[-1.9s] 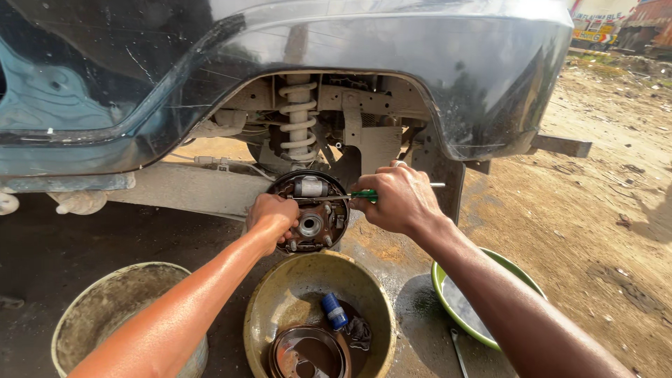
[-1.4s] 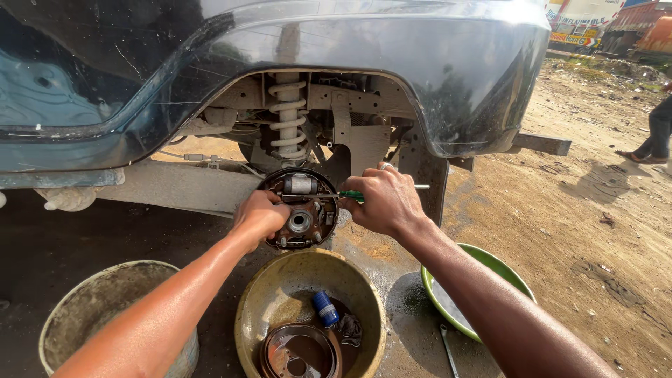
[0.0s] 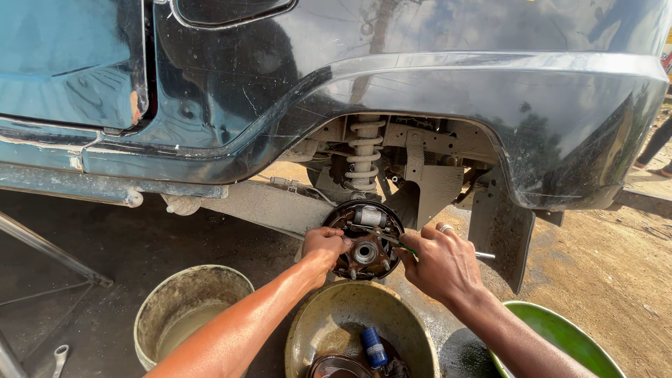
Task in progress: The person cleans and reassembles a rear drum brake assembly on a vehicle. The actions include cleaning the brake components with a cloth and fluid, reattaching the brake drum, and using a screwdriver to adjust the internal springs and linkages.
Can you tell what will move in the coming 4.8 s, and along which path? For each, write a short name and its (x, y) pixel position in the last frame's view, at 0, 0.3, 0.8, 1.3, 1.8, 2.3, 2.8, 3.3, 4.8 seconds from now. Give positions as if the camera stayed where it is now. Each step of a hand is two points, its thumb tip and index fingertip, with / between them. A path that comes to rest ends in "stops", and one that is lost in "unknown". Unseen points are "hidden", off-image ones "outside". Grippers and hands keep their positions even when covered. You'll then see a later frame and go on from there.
green-handled screwdriver: (401, 243) (404, 244) (404, 238) (400, 246) (394, 251) stops
left hand: (348, 242)/(344, 236) (345, 223)/(349, 223) (349, 201)/(351, 213) (325, 200)/(345, 216) (316, 212)/(321, 217) (310, 209)/(326, 220) (309, 202)/(328, 217) (304, 201)/(326, 219) (296, 210)/(322, 225)
right hand: (399, 250)/(404, 239) (404, 251)/(406, 243) (403, 249)/(398, 238) (394, 262)/(392, 247) (388, 265)/(392, 248) (387, 264)/(389, 249) (390, 267)/(391, 252) (387, 267)/(390, 251) (396, 259)/(391, 250)

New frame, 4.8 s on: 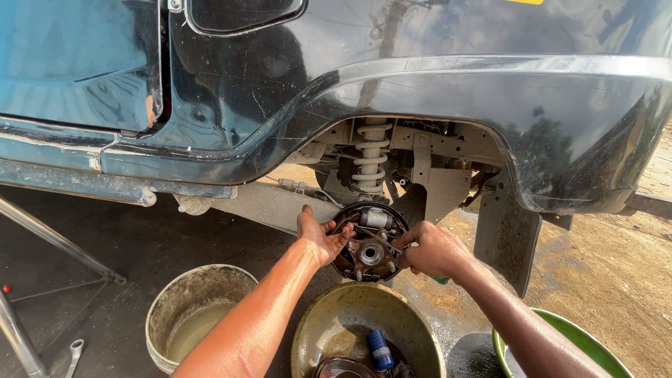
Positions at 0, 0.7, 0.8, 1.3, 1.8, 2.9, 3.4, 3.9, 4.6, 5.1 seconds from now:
left hand: (304, 209)/(329, 223) (309, 198)/(337, 215) (310, 196)/(337, 212) (308, 202)/(334, 218) (310, 201)/(335, 220) (303, 210)/(330, 223) (303, 209)/(331, 223) (304, 208)/(332, 223) (303, 208)/(332, 222) (306, 199)/(332, 221)
right hand: (402, 256)/(397, 248) (393, 265)/(398, 249) (394, 265)/(399, 249) (397, 263)/(397, 248) (396, 263)/(396, 249) (401, 262)/(397, 251) (403, 252)/(397, 246) (395, 252)/(394, 244) (389, 261)/(391, 249) (392, 265)/(391, 250)

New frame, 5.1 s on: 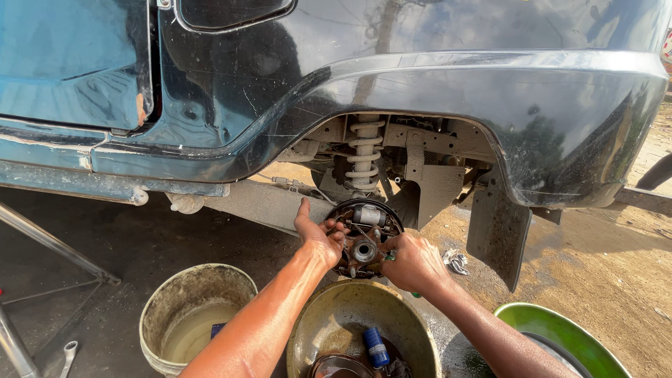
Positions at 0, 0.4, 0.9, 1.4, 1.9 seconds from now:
green-handled screwdriver: (385, 257) (387, 253) (390, 244) (388, 230) (383, 249)
right hand: (388, 265)/(387, 251) (388, 263)/(390, 252) (392, 248)/(393, 249) (394, 235)/(401, 235) (383, 258)/(385, 251)

